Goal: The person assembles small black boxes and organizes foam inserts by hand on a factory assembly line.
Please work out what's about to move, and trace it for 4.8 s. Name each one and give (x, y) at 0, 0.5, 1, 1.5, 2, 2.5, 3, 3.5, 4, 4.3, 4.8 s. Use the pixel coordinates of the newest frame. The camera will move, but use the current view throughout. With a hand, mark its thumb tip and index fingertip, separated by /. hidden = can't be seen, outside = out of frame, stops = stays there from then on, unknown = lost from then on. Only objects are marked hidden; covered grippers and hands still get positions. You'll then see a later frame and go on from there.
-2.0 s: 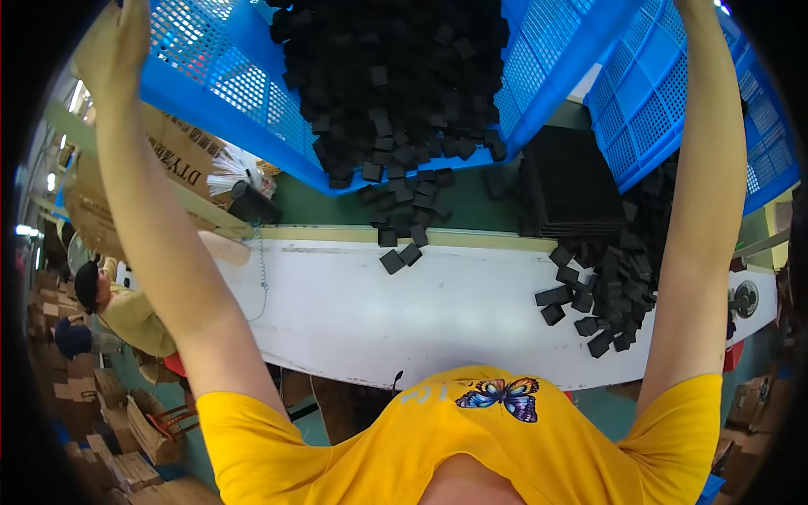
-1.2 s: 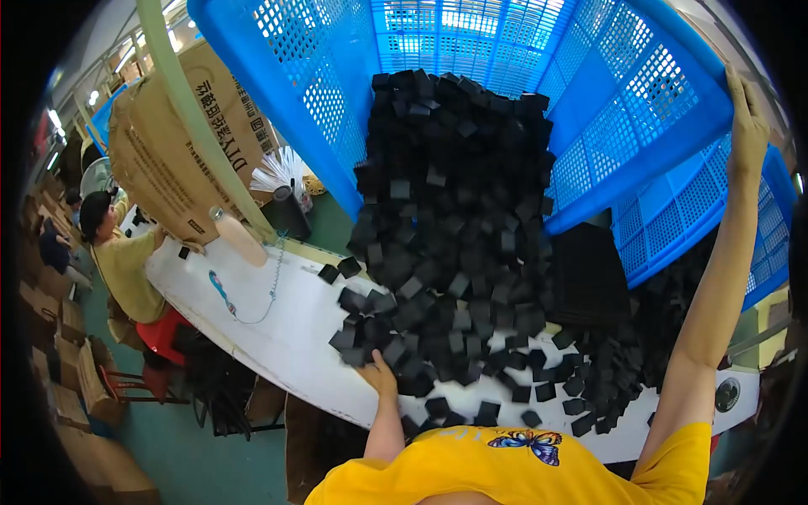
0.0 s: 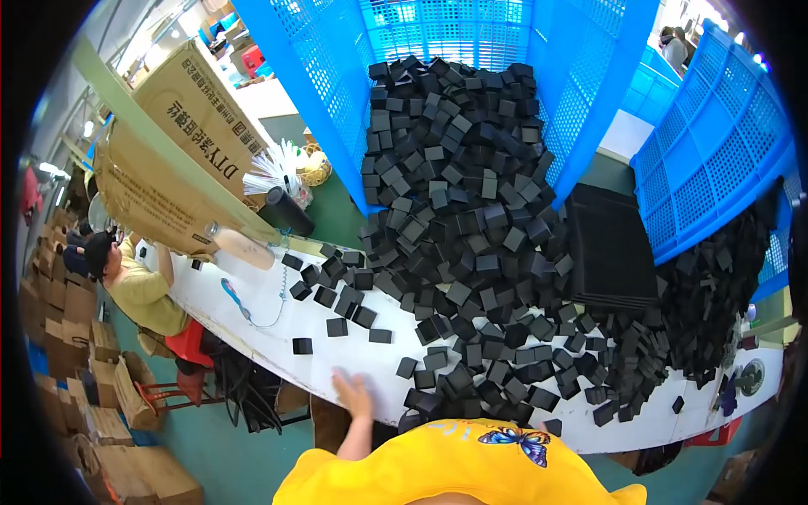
small black box: hidden hidden hidden hidden hidden hidden hidden hidden hidden (405, 411) (358, 403)
left hand: (359, 375)/(335, 368) (429, 337)/(406, 323) (314, 367)/(293, 365) (376, 400)/(364, 384) (439, 400)/(424, 378) (426, 452)/(419, 440) (447, 472)/(441, 463) (423, 467)/(418, 461) (413, 415)/(409, 415) (407, 410)/(405, 412) (367, 418)/(363, 410)
right hand: (536, 447)/(542, 419) (505, 402)/(499, 379) (437, 426)/(435, 421) (483, 426)/(482, 416) (476, 438)/(474, 437) (460, 396)/(459, 377) (420, 429)/(409, 422) (411, 407)/(402, 397) (401, 418)/(388, 403) (405, 422)/(386, 414) (398, 420)/(386, 408)

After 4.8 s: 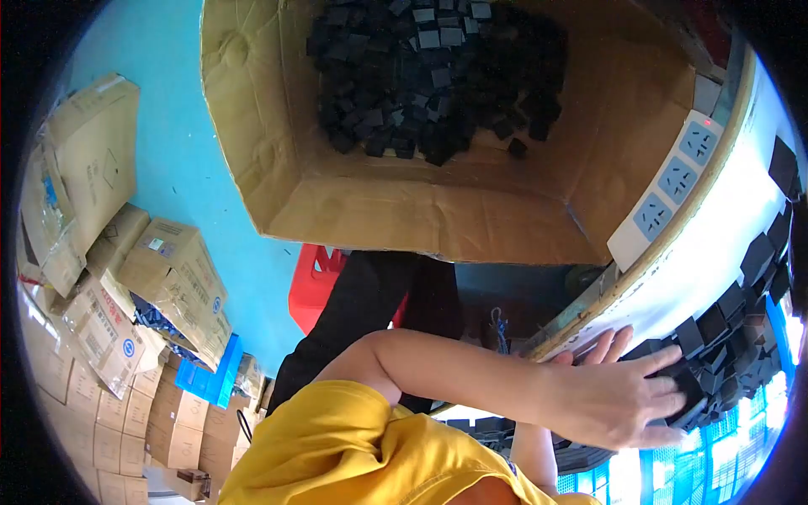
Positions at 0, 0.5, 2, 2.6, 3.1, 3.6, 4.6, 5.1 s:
open cardboard carton of black boxes: (436, 107) (436, 107) (436, 107) (436, 107) (436, 107) (436, 107) (412, 131) (413, 137)
left hand: (645, 441)/(665, 427) (452, 282)/(468, 275) (481, 264)/(500, 236) (477, 266)/(495, 237) (475, 270)/(494, 239) (475, 268)/(490, 243) (472, 275)/(485, 259) (459, 275)/(481, 264)
right hand: (568, 355)/(607, 334) (570, 362)/(613, 331) (565, 350)/(600, 328) (566, 347)/(605, 324) (577, 330)/(618, 306) (571, 328)/(615, 303) (556, 366)/(599, 339) (558, 369)/(587, 351)

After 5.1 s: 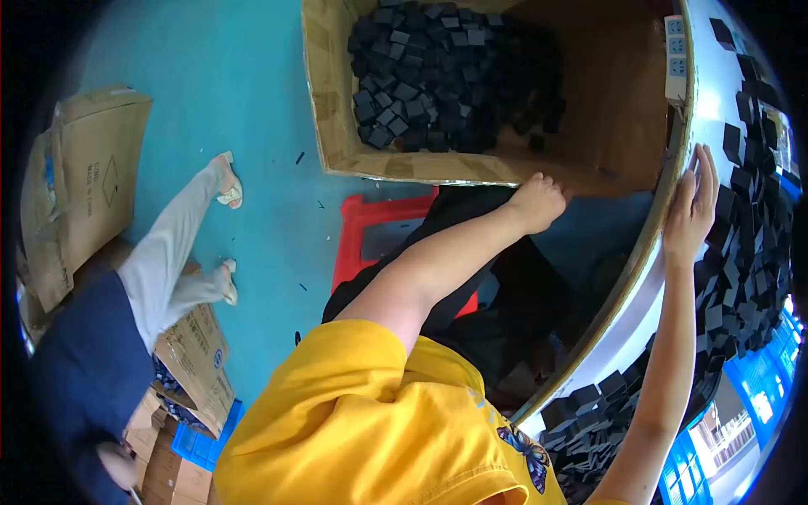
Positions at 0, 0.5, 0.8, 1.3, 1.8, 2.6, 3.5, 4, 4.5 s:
open cardboard carton of black boxes: (480, 88) (480, 90) (475, 91) (471, 96) (469, 95) (463, 100) (452, 103) (454, 103) (452, 93)
left hand: (549, 205)/(565, 191) (550, 204)/(569, 188) (553, 202)/(568, 188) (553, 205)/(570, 188) (548, 215)/(571, 188) (541, 203)/(540, 204) (530, 204)/(535, 199) (532, 208)/(530, 202) (531, 186)/(517, 185)
right hand: (693, 172)/(699, 146) (694, 174)/(699, 147) (695, 173)/(699, 148) (696, 172)/(701, 149) (696, 172)/(701, 148) (702, 180)/(705, 161) (702, 180)/(706, 161) (703, 179)/(705, 164) (700, 175)/(704, 153)

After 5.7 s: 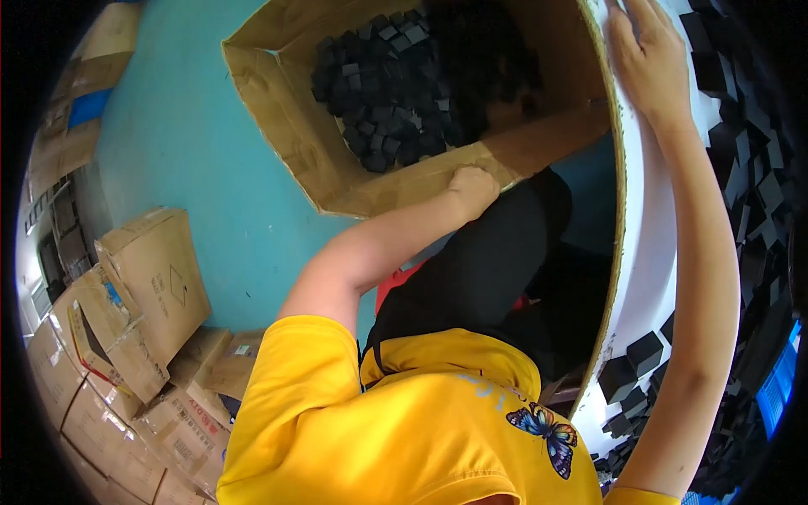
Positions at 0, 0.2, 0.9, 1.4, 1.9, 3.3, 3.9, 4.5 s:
open cardboard carton of black boxes: (417, 98) (416, 93) (391, 67) (406, 59) (386, 73) (639, 375) stops
small black box: hidden hidden hidden hidden hidden (678, 341) (689, 325) (689, 325)
small open black box: hidden hidden hidden hidden hidden (648, 428) (640, 388) (659, 403)
stack of black foam inserts: hidden hidden hidden hidden hidden (651, 427) (648, 420) (603, 424)
left hand: (478, 195)/(483, 185) (481, 188)/(485, 169) (491, 166)/(492, 164) (491, 172)/(490, 169) (487, 165)/(487, 129) (659, 338)/(691, 340) (613, 379)/(641, 378) (569, 411)/(616, 409)
right hand: (624, 6)/outside (626, 3)/outside (624, 10)/outside (623, 13)/outside (605, 76)/(631, 38) (624, 418)/(648, 418) (642, 407)/(659, 415) (590, 431)/(611, 439)

